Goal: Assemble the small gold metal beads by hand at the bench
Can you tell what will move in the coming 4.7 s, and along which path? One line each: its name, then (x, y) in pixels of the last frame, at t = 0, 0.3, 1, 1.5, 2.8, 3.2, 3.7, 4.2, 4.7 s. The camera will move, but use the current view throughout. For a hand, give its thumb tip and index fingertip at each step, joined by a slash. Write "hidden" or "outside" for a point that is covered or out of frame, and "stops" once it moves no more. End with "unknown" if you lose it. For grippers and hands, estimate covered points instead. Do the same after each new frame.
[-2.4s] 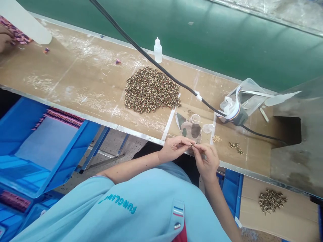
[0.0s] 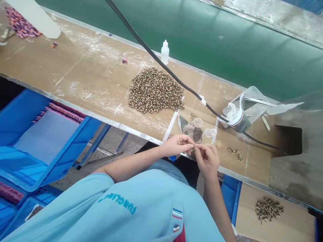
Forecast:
small gold metal bead: (195, 145) (195, 145) (195, 146) (195, 147) (196, 147) (199, 146) (201, 146) (209, 142) (218, 133)
left hand: (197, 148)/(193, 147) (197, 148)/(193, 147) (197, 149)/(193, 148) (193, 148)/(193, 149) (194, 148)/(195, 149) (162, 115)/(165, 115) (158, 112)/(159, 115) (193, 137)/(193, 136) (197, 145)/(194, 143)
right hand: (197, 148)/(195, 146) (197, 148)/(195, 147) (198, 148)/(196, 148) (197, 149)/(195, 149) (199, 148)/(197, 149) (200, 147)/(199, 148) (203, 146)/(202, 147) (210, 144)/(208, 145) (219, 134)/(218, 137)

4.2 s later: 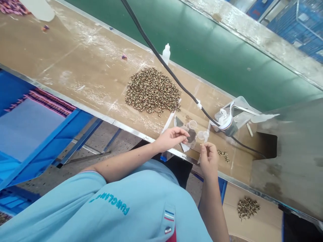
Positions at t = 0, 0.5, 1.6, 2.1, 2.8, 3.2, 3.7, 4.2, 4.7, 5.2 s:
small gold metal bead: (202, 144) (210, 136) (207, 134) (208, 135) (189, 142) stops
left hand: (188, 138)/(188, 137) (191, 145)/(188, 144) (191, 143)/(189, 143) (190, 142)/(191, 142) (188, 141)/(186, 139) (189, 142)/(186, 139) (189, 142)/(185, 140) (189, 141)/(185, 138) (189, 141)/(185, 139) (190, 143)/(186, 141)
right hand: (202, 146)/(201, 147) (211, 137)/(210, 139) (211, 136)/(209, 140) (209, 136)/(209, 138) (192, 143)/(190, 146) (191, 143)/(189, 145) (189, 144)/(187, 145) (191, 146)/(188, 141) (189, 149)/(187, 140) (190, 145)/(189, 145)

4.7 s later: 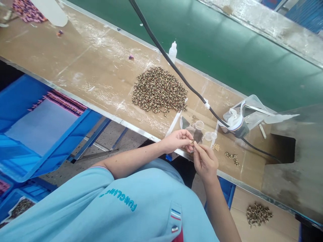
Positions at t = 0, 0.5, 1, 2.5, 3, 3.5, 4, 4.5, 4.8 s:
small gold metal bead: (194, 142) (195, 144) (195, 146) (235, 158) hidden hidden hidden hidden hidden
left hand: (196, 142)/(192, 139) (197, 144)/(193, 142) (197, 147)/(192, 146) (199, 151)/(196, 148) (200, 150)/(195, 146) (196, 149)/(194, 146) (201, 156)/(195, 149) (199, 154)/(197, 150) (191, 136)/(190, 134)
right hand: (196, 151)/(194, 141) (197, 147)/(196, 146) (198, 150)/(195, 148) (231, 157)/(232, 157) (239, 160)/(236, 160) (238, 162)/(237, 160) stops

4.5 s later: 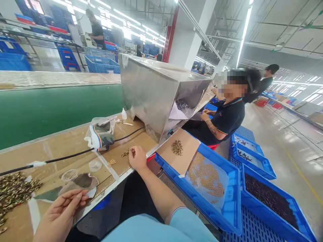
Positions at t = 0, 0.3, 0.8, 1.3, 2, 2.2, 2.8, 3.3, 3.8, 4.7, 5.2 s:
small white dropper bottle: outside outside outside outside (25, 226) (70, 205) (77, 203) (64, 165) outside outside outside
left hand: (83, 194)/(81, 194) (45, 203)/(50, 200) outside outside (41, 224)/(32, 217) (79, 205)/(71, 199) (82, 207)/(75, 199) (52, 213)/(50, 204) (52, 214)/(56, 211) (47, 210)/(59, 206) (46, 210)/(58, 206)
right hand: (131, 152)/(129, 151) (131, 153)/(129, 152) (133, 152)/(136, 152) (131, 151)/(134, 150) (84, 202)/(79, 192) (83, 207)/(74, 194) (88, 206)/(78, 195) (61, 173)/(61, 162) outside (67, 119)/(66, 117) unknown

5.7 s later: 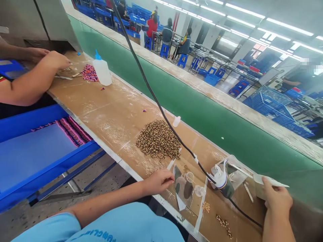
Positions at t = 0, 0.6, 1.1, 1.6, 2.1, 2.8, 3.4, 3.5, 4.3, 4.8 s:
glue bottle with long nozzle: (267, 181) (235, 217) (211, 212) (216, 212) (219, 208) (219, 205) (219, 205) (219, 206) (219, 205) (219, 203)
right hand: (261, 173)/(258, 171) (226, 211)/(230, 198) (204, 212)/(207, 206) (211, 210)/(212, 206) (218, 210)/(217, 204) (219, 205)/(218, 202) stops

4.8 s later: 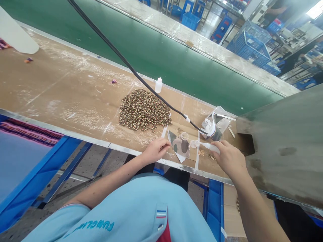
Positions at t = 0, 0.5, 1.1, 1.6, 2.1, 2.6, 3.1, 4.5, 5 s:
glue bottle with long nozzle: (212, 147) (212, 147) (209, 150) (210, 149) (216, 130) (203, 106) (198, 103) (201, 105) (201, 105)
right hand: (213, 149)/(211, 147) (213, 149)/(211, 147) (205, 153)/(205, 148) (206, 151)/(207, 147) (212, 132)/(214, 128) (199, 110)/(201, 106) (195, 107)/(197, 105) (215, 162)/(212, 163) (207, 158)/(203, 158)

